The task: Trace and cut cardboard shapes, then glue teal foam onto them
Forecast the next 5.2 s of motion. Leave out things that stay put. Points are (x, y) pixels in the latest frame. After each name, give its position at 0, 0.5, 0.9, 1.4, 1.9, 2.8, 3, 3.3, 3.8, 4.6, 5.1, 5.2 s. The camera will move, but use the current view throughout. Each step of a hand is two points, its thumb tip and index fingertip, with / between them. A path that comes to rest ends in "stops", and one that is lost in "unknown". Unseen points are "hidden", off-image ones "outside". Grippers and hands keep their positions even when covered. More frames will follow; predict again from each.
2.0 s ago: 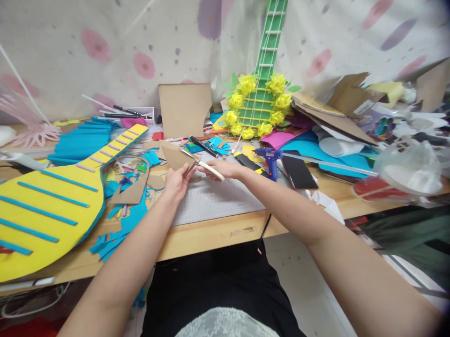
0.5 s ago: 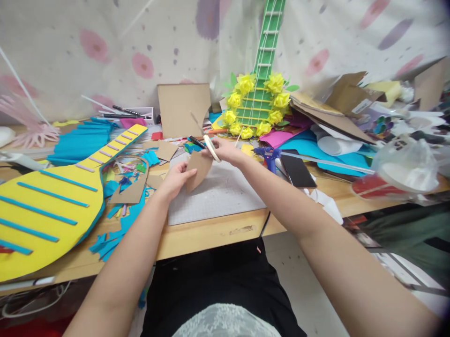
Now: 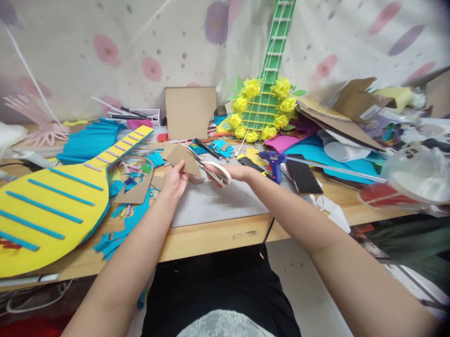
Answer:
white-handled scissors: (209, 168) (211, 168) (212, 169) (213, 169) (214, 168) (220, 170) stops
small brown cardboard piece: (184, 160) (189, 163) (191, 165) (192, 165) (196, 167) (201, 172) (201, 173) (202, 173) (203, 175) (204, 177) stops
left hand: (183, 161)/(180, 151) (189, 166)/(187, 156) (192, 166)/(190, 156) (194, 167)/(191, 156) (198, 168)/(195, 158) (201, 171)/(200, 164) (201, 172)/(200, 165) (202, 173)/(202, 166) (204, 173)/(203, 166) (204, 175)/(204, 167) stops
right hand: (201, 166)/(210, 181) (204, 167)/(214, 180) (205, 172)/(215, 179) (207, 176)/(216, 179) (209, 175)/(215, 177) (214, 178)/(221, 180) (215, 178)/(223, 180) (217, 178)/(227, 180) (214, 176)/(222, 178) (219, 176)/(228, 178) (219, 174)/(225, 179) (217, 173)/(224, 178)

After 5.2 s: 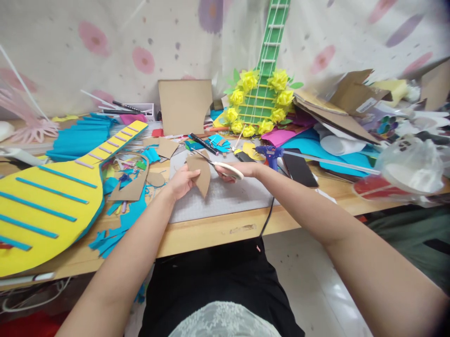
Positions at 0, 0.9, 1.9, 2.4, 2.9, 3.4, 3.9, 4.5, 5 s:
small brown cardboard piece: (201, 174) (200, 176) (198, 177) (195, 166) (196, 167) (197, 169) stops
left hand: (203, 172)/(201, 165) (203, 174)/(202, 167) (201, 177)/(202, 169) (196, 165)/(193, 162) (199, 166)/(196, 163) (200, 168)/(198, 165) stops

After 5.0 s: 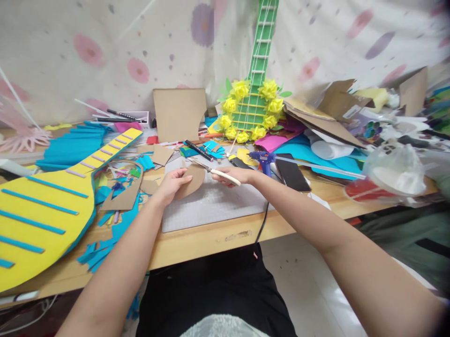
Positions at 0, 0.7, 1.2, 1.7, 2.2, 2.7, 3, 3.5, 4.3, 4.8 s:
white-handled scissors: (214, 171) (216, 173) (217, 174) (218, 176) (219, 177) (210, 162) (217, 159) (207, 167) (206, 166) (223, 157)
small brown cardboard piece: (192, 180) (191, 182) (191, 184) (190, 185) (189, 187) (192, 182) (192, 173) (189, 174) (181, 163) (189, 165)
left hand: (197, 178)/(195, 174) (195, 180)/(194, 176) (196, 182)/(195, 177) (194, 184)/(194, 179) (193, 185)/(195, 181) (196, 182)/(194, 173) (177, 162)/(174, 161) (175, 162)/(168, 159) (176, 159)/(188, 156) (175, 157)/(190, 165)
right hand: (210, 181)/(216, 180) (211, 183)/(220, 182) (214, 183)/(220, 183) (215, 184)/(221, 185) (219, 184)/(226, 184) (200, 177)/(208, 170) (205, 171)/(212, 165) (198, 180)/(205, 172) (196, 172)/(199, 174) (207, 162)/(215, 161)

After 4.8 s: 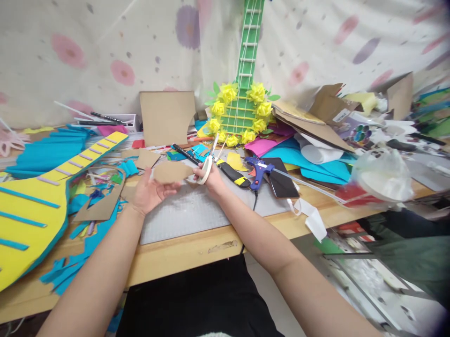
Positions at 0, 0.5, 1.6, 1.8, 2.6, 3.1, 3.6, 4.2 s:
white-handled scissors: (209, 163) (198, 170) (185, 177) stops
small brown cardboard piece: (172, 172) (144, 170) stops
left hand: (156, 164)/(173, 171) (162, 165)/(160, 167) (161, 168)/(159, 166) (161, 167)/(159, 166) (161, 168)/(159, 166) (160, 168)/(159, 166) (161, 168)/(161, 168) (161, 169)/(162, 168)
right hand: (191, 169)/(201, 167) (190, 178)/(201, 177) (176, 187)/(189, 193) (175, 188)/(188, 192) (175, 183)/(189, 192) (176, 181)/(190, 190) (176, 183)/(190, 190) (177, 185)/(191, 190)

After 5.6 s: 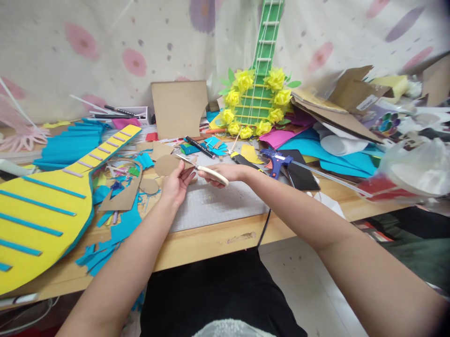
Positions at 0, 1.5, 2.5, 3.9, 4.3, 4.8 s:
white-handled scissors: (202, 168) (204, 169) (205, 166) (209, 165) (210, 166) (214, 161)
small brown cardboard piece: (168, 166) (174, 165) (179, 165) (186, 166) stops
left hand: (184, 162)/(187, 162) (189, 165)/(193, 164) (196, 168)/(197, 166) (199, 173)/(202, 171) stops
right hand: (193, 174)/(206, 180) (195, 175)/(209, 178) (197, 174)/(206, 176) (201, 174)/(210, 175) (203, 174)/(211, 176) (206, 168)/(216, 171)

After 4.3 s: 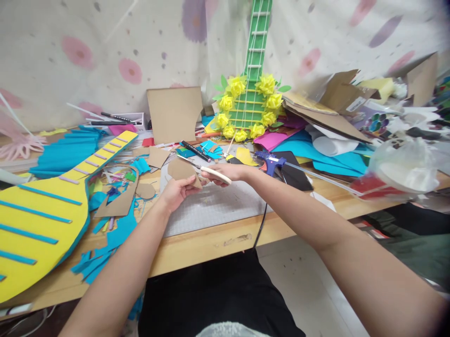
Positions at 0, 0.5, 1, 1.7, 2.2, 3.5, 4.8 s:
small brown cardboard piece: (182, 170) (182, 170) (179, 169) (180, 170) (179, 169) (178, 168) (183, 180)
left hand: (195, 178)/(199, 174) (198, 177)/(198, 174) (196, 175)/(195, 172) (197, 176)/(196, 175) (197, 175)/(196, 173) (192, 171)/(194, 168) (177, 172)/(173, 169)
right hand: (198, 178)/(207, 180) (202, 172)/(211, 174) (199, 179)/(206, 181) (196, 176)/(205, 182) (194, 173)/(204, 181) (193, 173)/(202, 169) (203, 174)/(211, 173)

